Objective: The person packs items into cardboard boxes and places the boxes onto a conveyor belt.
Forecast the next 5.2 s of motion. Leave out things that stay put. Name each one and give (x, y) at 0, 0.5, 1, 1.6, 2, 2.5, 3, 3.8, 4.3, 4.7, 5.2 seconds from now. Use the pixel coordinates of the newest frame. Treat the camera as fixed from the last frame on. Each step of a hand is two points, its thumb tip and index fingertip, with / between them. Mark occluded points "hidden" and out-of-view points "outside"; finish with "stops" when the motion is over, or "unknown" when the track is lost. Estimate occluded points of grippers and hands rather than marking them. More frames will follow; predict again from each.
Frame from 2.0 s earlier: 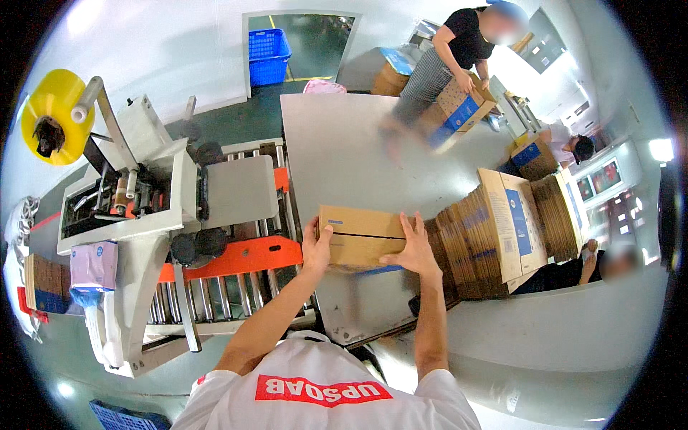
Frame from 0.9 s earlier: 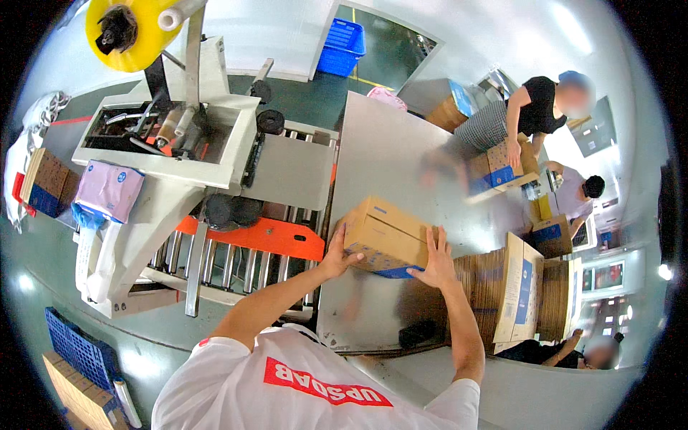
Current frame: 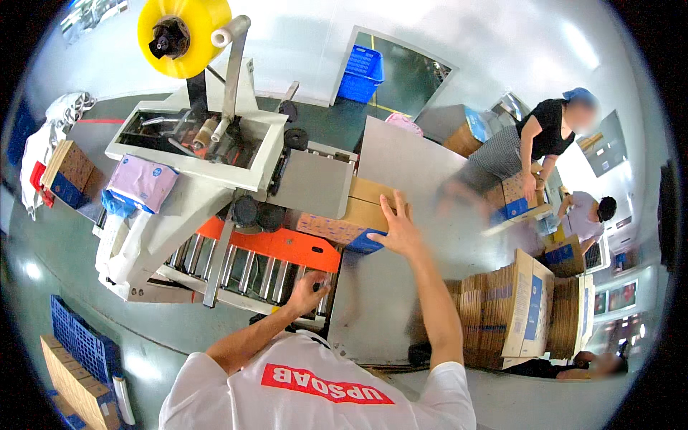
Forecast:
closed brown cardboard box with blue print: (353, 217) (329, 222) (329, 222) (315, 225) (307, 223) (308, 222) (288, 226) hidden hidden (130, 158) (130, 158)
left hand: (329, 287)/(325, 276) (325, 309)/(326, 303) (322, 335)/(324, 329) (282, 330)/(284, 324) (297, 315)/(299, 307) (225, 266)/(212, 250) (227, 272)/(218, 266) (227, 263)/(220, 249) (233, 256)/(221, 243) (225, 326)/(214, 294) (118, 348)/(115, 342)
right hand: (372, 237)/(387, 197) (331, 304)/(345, 295) (335, 297)/(334, 295) (351, 216)/(344, 218) (348, 240)/(334, 229) (324, 249)/(329, 218) (303, 244)/(303, 220) (283, 292)/(284, 285) (249, 336)/(244, 328) (217, 343)/(214, 335) (152, 343)/(151, 339)

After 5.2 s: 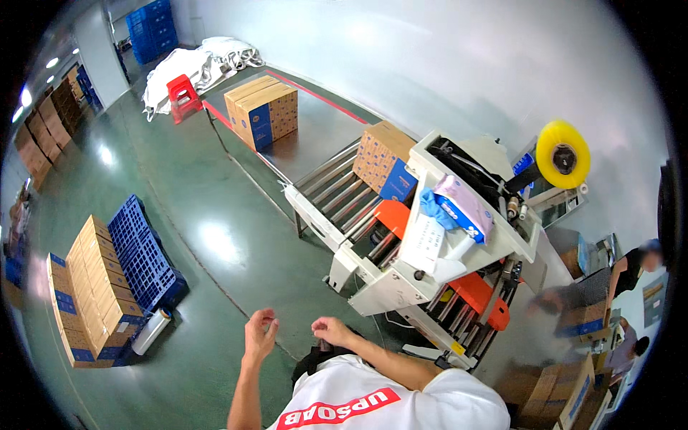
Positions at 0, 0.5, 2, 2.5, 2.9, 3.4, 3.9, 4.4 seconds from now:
closed brown cardboard box with blue print: (386, 161) (386, 161) (374, 155) (369, 139) (314, 121) (299, 125) (284, 127) (281, 127)
left hand: (280, 323)/(276, 315) (258, 287)/(255, 281) (234, 158)/(236, 158) (248, 155)/(251, 154) (250, 149)/(253, 149) (250, 136)/(247, 134) (249, 127)/(249, 143) (248, 128)/(245, 140)
right hand: (314, 332)/(312, 327) (308, 222)/(308, 219) (366, 157)/(368, 138) (347, 135)/(354, 117) (301, 139)/(280, 127) (320, 108)/(337, 105) (300, 113)/(317, 110) (296, 114)/(314, 112)

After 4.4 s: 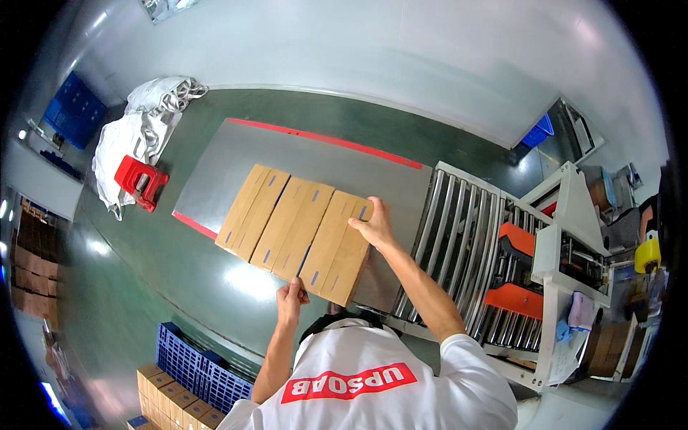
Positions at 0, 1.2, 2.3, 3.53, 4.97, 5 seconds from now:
left hand: (294, 275)/(302, 294) (284, 267)/(288, 282) (322, 318)/(324, 324) (438, 396)/(442, 390) (548, 400)/(552, 387) (549, 400)/(553, 387)
right hand: (351, 220)/(371, 199) (361, 251)/(354, 246) (337, 315)/(342, 321) (443, 402)/(442, 398) (553, 388)/(549, 383) (554, 387)/(550, 382)

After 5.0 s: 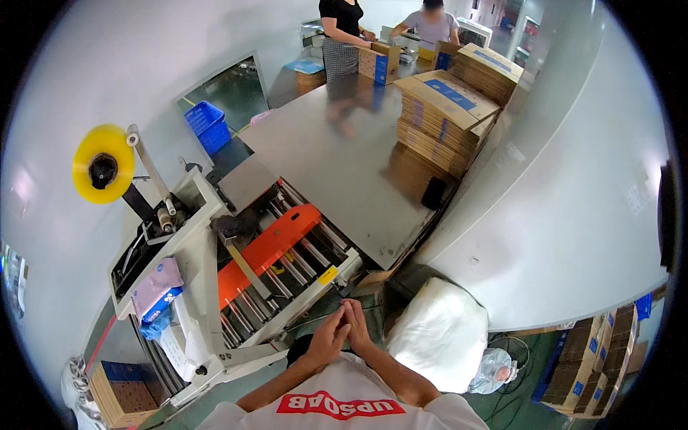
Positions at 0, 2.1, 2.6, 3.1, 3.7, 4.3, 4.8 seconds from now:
left hand: (347, 328)/(341, 307) (347, 207)/(345, 202) (338, 211)/(335, 209) (327, 211)/(325, 207) (322, 209)/(320, 202) (324, 202)/(320, 198) (325, 203)/(322, 198)
right hand: (347, 304)/(340, 303) (346, 197)/(337, 196) (336, 200)/(336, 206) (326, 200)/(330, 207) (321, 195)/(325, 201) (325, 187)/(327, 200) (324, 189)/(331, 201)

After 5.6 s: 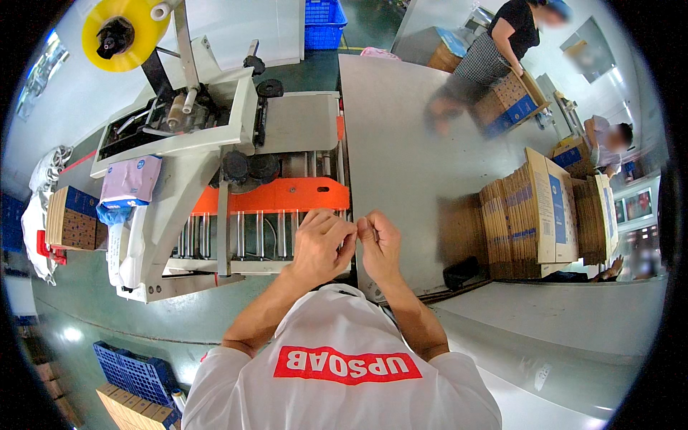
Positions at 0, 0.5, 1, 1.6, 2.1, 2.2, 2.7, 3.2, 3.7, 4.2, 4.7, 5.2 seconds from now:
right hand: (359, 218)/(367, 232) (360, 217)/(364, 228) (367, 213)/(358, 227) (361, 216)/(362, 230) (361, 214)/(362, 229) (360, 214)/(360, 230) (367, 215)/(357, 231) (367, 222)/(362, 245) (373, 222)/(367, 238) (365, 228)/(368, 237) stops

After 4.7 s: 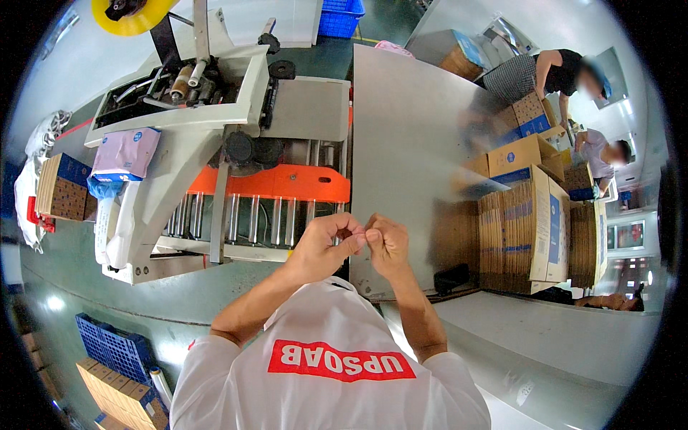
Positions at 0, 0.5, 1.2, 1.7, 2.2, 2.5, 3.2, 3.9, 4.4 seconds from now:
open brown cardboard box with blue packs inside: (523, 160) (523, 160) (523, 160) (523, 160) (523, 160) (523, 160) (523, 160) (527, 164) (506, 159)
left hand: (364, 238)/(359, 242) (363, 234)/(358, 238) (358, 231)/(357, 227) (364, 235)/(362, 229) (356, 233)/(353, 221) (365, 245)/(361, 213) (367, 263)/(373, 234) (353, 274)/(374, 242) (357, 274)/(382, 240)
right hand: (365, 230)/(368, 237) (364, 229)/(369, 236) (379, 221)/(373, 243) (375, 220)/(372, 239) (362, 219)/(364, 235) (361, 214)/(369, 228) (462, 165)/(470, 165) (532, 160)/(535, 159) (512, 151)/(513, 151)

